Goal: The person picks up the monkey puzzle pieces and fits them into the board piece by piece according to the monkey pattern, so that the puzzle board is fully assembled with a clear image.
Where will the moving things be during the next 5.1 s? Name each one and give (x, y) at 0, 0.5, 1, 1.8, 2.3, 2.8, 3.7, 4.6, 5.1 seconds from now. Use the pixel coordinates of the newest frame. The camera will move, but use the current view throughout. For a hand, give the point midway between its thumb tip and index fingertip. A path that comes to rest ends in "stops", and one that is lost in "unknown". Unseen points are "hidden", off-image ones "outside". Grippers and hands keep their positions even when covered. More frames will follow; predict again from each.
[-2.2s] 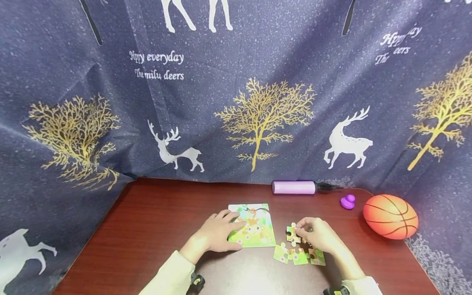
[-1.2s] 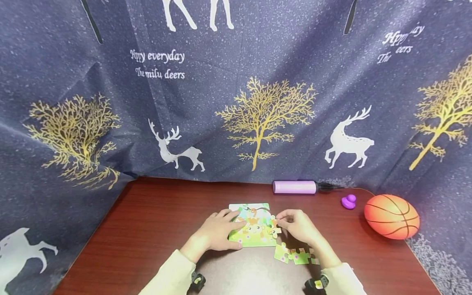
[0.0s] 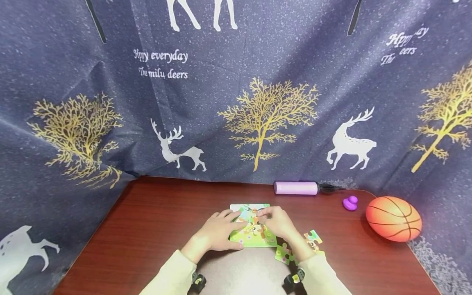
blue, green and orange puzzle piece: (313, 238) (313, 238) (313, 238) (313, 237) (313, 236) (312, 236) (313, 236) (293, 226) (277, 223)
right hand: (257, 219) (256, 219) (254, 220) (275, 220) (305, 231) (310, 239) (312, 239) (297, 223) (280, 220)

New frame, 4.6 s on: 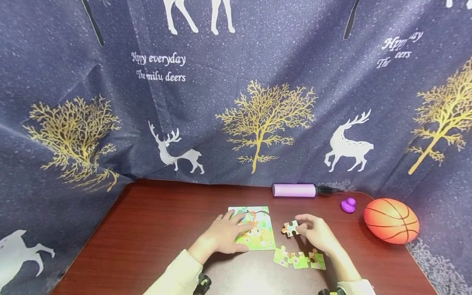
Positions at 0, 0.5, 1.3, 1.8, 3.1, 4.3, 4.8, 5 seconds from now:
blue, green and orange puzzle piece: (291, 229) (275, 225) (265, 224) stops
right hand: (295, 226) (279, 223) (270, 221) (266, 223) stops

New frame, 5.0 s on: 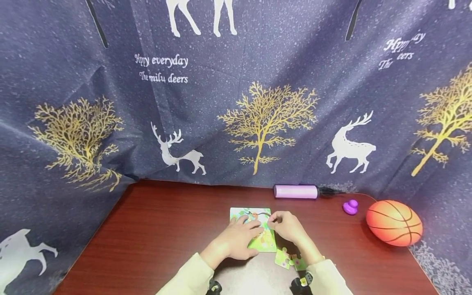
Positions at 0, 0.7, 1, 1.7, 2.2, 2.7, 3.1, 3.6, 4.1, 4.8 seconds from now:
green flowered corner puzzle piece: (282, 258) (282, 258) (283, 257) (282, 256) (282, 256) (282, 256) (282, 256) (286, 255) (286, 257) (278, 244)
left hand: (261, 242) (262, 242) (262, 240) (240, 238) stops
right hand: (268, 225) (275, 235) (280, 252) (279, 258) (282, 260) (282, 260) (282, 260) (285, 254) (286, 254) (281, 247)

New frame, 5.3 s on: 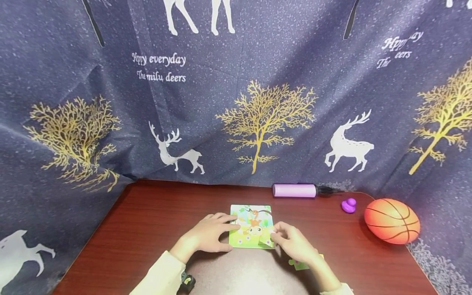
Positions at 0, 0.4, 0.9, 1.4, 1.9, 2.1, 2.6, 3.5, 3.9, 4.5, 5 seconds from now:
green flowered corner puzzle piece: (267, 238) (258, 237) (246, 237) (237, 238) stops
right hand: (269, 236) (258, 233) (248, 237) (241, 236) (246, 235) (254, 233) (278, 236) (299, 246) (303, 261) (304, 264) (304, 266)

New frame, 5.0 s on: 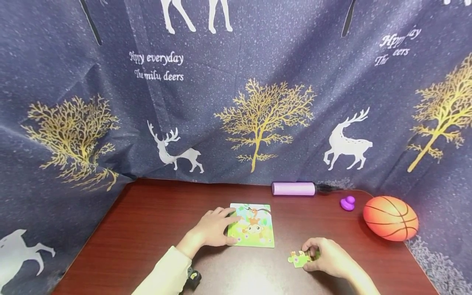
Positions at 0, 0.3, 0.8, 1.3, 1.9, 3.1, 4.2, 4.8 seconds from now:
green flowered edge puzzle piece: (300, 259) (300, 259) (300, 259) (300, 259) (299, 259) (292, 242) (251, 235) (251, 236)
right hand: (303, 264) (303, 264) (304, 264) (303, 264) (302, 263) (293, 240) (254, 234) (257, 237)

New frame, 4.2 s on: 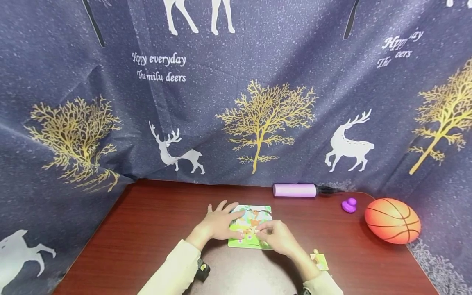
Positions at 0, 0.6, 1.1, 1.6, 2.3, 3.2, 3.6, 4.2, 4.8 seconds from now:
right hand: (255, 235) (258, 238) (259, 241) stops

